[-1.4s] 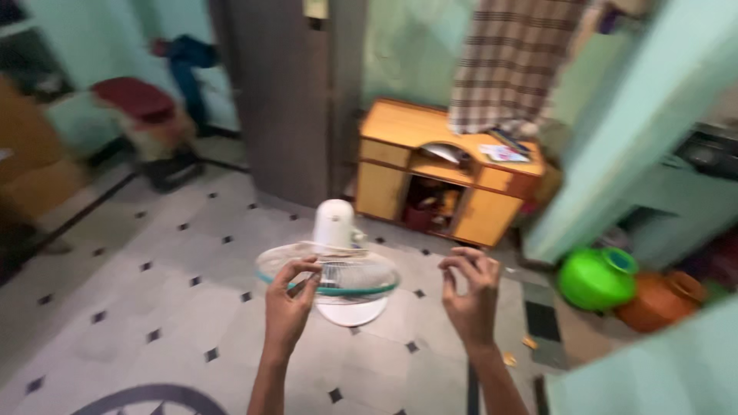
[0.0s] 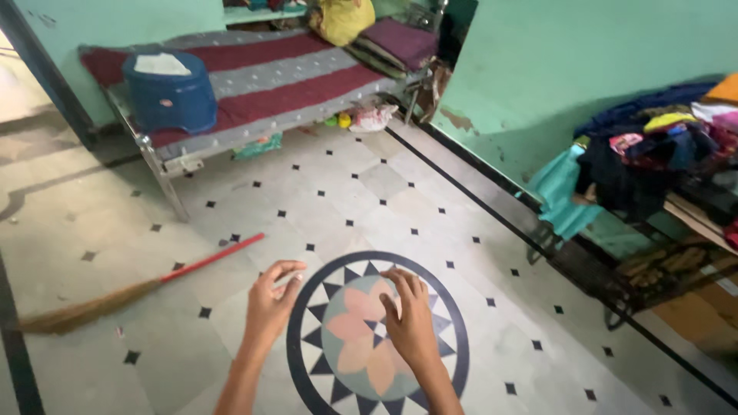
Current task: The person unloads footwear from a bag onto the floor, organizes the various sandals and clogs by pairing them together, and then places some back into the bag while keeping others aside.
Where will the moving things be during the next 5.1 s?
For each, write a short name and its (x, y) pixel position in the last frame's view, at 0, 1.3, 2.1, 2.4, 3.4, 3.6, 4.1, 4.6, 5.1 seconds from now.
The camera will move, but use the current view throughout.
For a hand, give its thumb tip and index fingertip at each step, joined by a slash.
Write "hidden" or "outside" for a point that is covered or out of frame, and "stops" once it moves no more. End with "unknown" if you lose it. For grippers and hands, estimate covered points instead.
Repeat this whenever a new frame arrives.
white bag with red print: (371, 119) (371, 119) (371, 119) (371, 119) (350, 120) (390, 125) (420, 137) (430, 127) (420, 94)
left hand: (298, 276)/(302, 267) (327, 148)/(328, 147) (371, 105)/(373, 106) (377, 140)/(378, 139) (364, 127)/(364, 127) (409, 141)/(409, 141) (392, 156)/(387, 155) (403, 137)/(402, 142) (410, 73)/(412, 74)
right hand: (384, 298)/(385, 276) (351, 148)/(350, 128) (395, 130)/(396, 119) (401, 143)/(400, 133) (420, 139)/(421, 139) (422, 150)/(425, 147) (399, 156)/(410, 142) (426, 162)/(422, 151) (457, 91)/(454, 84)

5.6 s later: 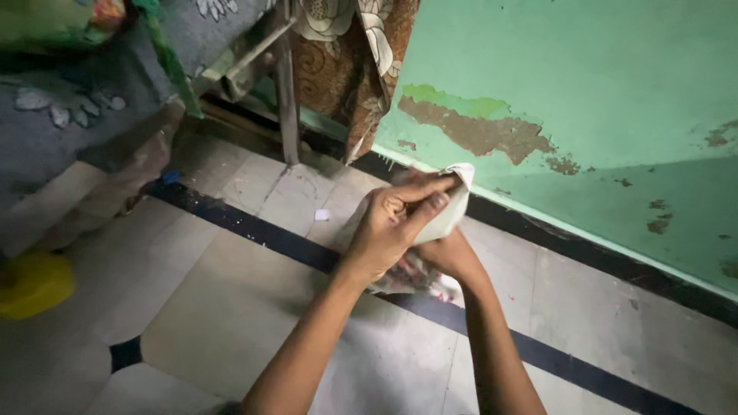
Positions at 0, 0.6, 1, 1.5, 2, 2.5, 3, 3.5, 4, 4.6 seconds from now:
white bag with red print: (417, 248) (457, 174) (433, 177) (199, 169) (242, 207) (286, 163) stops
blue flip-flop: hidden (346, 316) (346, 316) (346, 316) (364, 301) (386, 260) (377, 241) (425, 220) (391, 275) (404, 245)
blue flip-flop: hidden (319, 263) (319, 263) (319, 263) (319, 263) (325, 258) (340, 244) (331, 242) (345, 280) (322, 277)
dark grey flip-flop with red strap: hidden (387, 230) (387, 230) (387, 230) (387, 230) (387, 230) (387, 230) (387, 230) (387, 230) (430, 224)
left hand: (432, 200)/(441, 176) (329, 237)/(327, 221) (345, 213)/(346, 189) (191, 149)/(169, 145) (294, 288)/(284, 294) (329, 261)/(334, 262) (328, 285)/(319, 260) (317, 277)/(313, 249) (331, 299)/(339, 283) (314, 275)/(321, 265)
right hand: (407, 237)/(408, 203) (555, 148)/(571, 131) (549, 177)/(526, 155) (340, 278)/(337, 271) (367, 314)/(352, 279) (407, 284)/(410, 248) (368, 281)/(393, 273) (421, 258)/(438, 256) (391, 277)/(397, 262) (433, 255)/(432, 246)

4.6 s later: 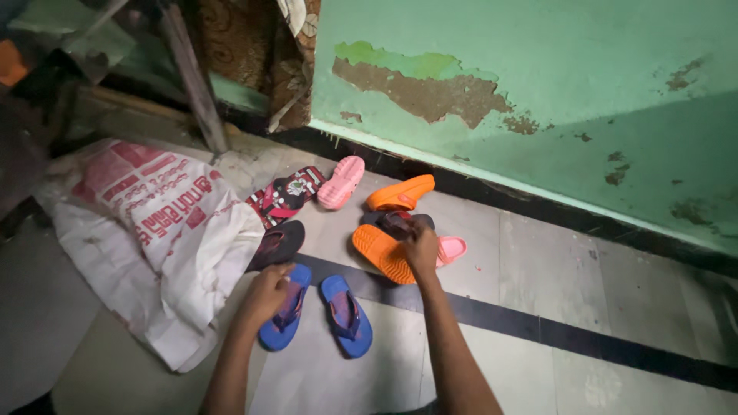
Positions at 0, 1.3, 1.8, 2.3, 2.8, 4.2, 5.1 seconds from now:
blue flip-flop: (285, 308) (322, 287) stops
dark grey flip-flop with red strap: (398, 224) (314, 248) (242, 234) (299, 258) (296, 237) stops
dark grey flip-flop with red strap: (277, 244) hidden (320, 251) (384, 268) (365, 261) (370, 262) (357, 241)
left hand: (285, 278)/(291, 265) (309, 256)/(296, 227) (234, 250)/(211, 219) (295, 260)/(284, 239) (374, 253)/(361, 212) (377, 254)/(372, 245) (348, 227)/(362, 217)
right hand: (408, 233)/(406, 223) (359, 265)/(353, 244) (342, 253)/(343, 237) (402, 235)/(399, 225) (384, 230)/(388, 213) (385, 230)/(388, 226) (373, 242)/(365, 235)

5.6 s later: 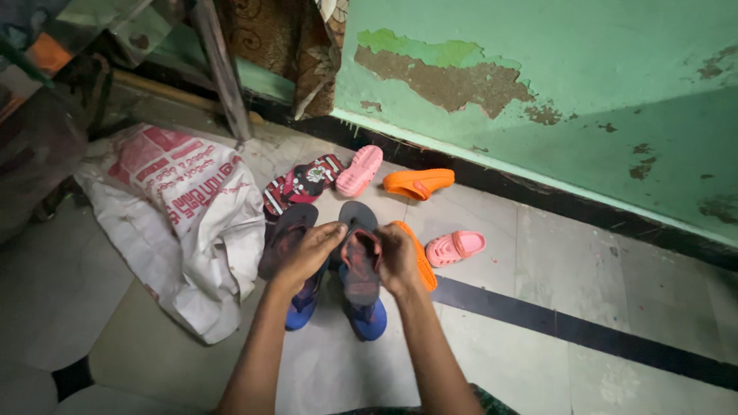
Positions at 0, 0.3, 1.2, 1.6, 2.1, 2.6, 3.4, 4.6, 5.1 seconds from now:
dark grey flip-flop with red strap: (360, 252) (345, 262) (348, 229) (363, 227) (344, 249) (344, 260) (338, 250) (334, 238) (341, 248)
left hand: (344, 230)/(349, 240) (328, 229)/(335, 237) (339, 231)/(334, 229) (361, 240)/(359, 246) (338, 246)/(331, 234) (327, 251)/(328, 249) (336, 249)/(324, 228) (339, 238)/(314, 228) (335, 248)/(332, 234)
right hand: (384, 226)/(383, 233) (367, 240)/(372, 246) (344, 237)/(347, 215) (367, 232)/(367, 217) (354, 244)/(349, 233) (350, 249)/(347, 234) (348, 251)/(342, 250) (350, 243)/(358, 233) (366, 244)/(363, 235)

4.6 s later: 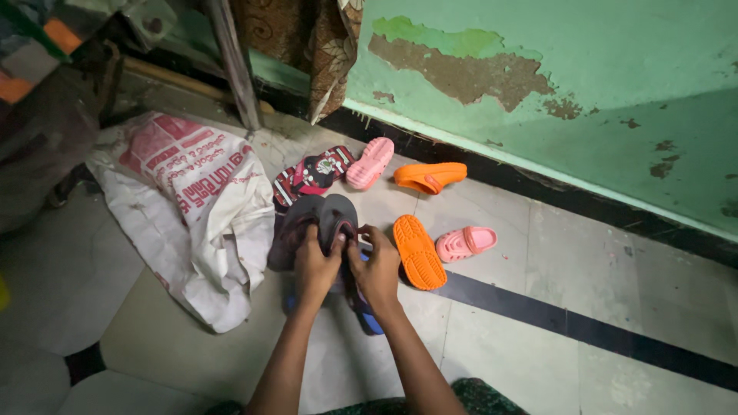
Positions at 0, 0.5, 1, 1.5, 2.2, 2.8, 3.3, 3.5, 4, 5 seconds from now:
dark grey flip-flop with red strap: (293, 231) (293, 231) (293, 231) (293, 231) (292, 269) (302, 240) (300, 237) (309, 240) (308, 251) (457, 239)
dark grey flip-flop with red strap: (337, 236) (343, 244) (352, 250) (344, 246) (349, 273) (336, 237) (334, 235) (335, 235) (338, 244) (479, 254)
left hand: (342, 236)/(316, 226) (338, 246)/(334, 232) (352, 240)/(343, 229) (330, 239)/(331, 243) (292, 300)/(276, 293) (326, 291)/(290, 244) (310, 267)/(288, 239) (320, 275)/(302, 250) (301, 273)/(302, 254) (321, 305)/(315, 285)
right hand: (354, 242)/(361, 231) (370, 241)/(367, 233) (372, 241)/(371, 231) (348, 256)/(360, 237) (373, 291)/(372, 267) (357, 270)/(361, 244) (355, 289)/(366, 251) (328, 302)/(352, 242) (327, 286)/(337, 248) (373, 318)/(366, 288)

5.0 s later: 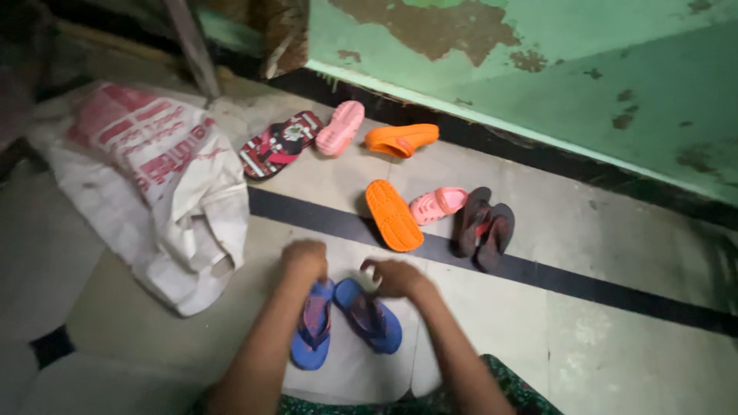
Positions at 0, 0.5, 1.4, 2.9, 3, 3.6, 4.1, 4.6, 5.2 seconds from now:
blue flip-flop: (368, 315) (356, 277) (360, 228) (350, 222) (347, 221) (342, 226) (359, 222) (343, 206) (360, 213)
blue flip-flop: (312, 324) (327, 259) (353, 262) (353, 262) (353, 262) (353, 262) (332, 266) (338, 267) (338, 267)
left hand: (320, 283)/(313, 264) (332, 251)/(322, 236) (299, 243)/(294, 229) (338, 219)/(328, 210) (342, 219)/(336, 213) (339, 217)/(331, 212) (308, 237)/(307, 225) (335, 214)/(336, 216) (348, 210)/(343, 201)
right hand: (371, 297)/(365, 268) (373, 257)/(377, 242) (356, 259)/(359, 253) (349, 236)/(355, 223) (340, 240)/(352, 228) (343, 241)/(351, 231) (368, 223)/(368, 221) (350, 235)/(357, 228) (344, 227)/(354, 223)

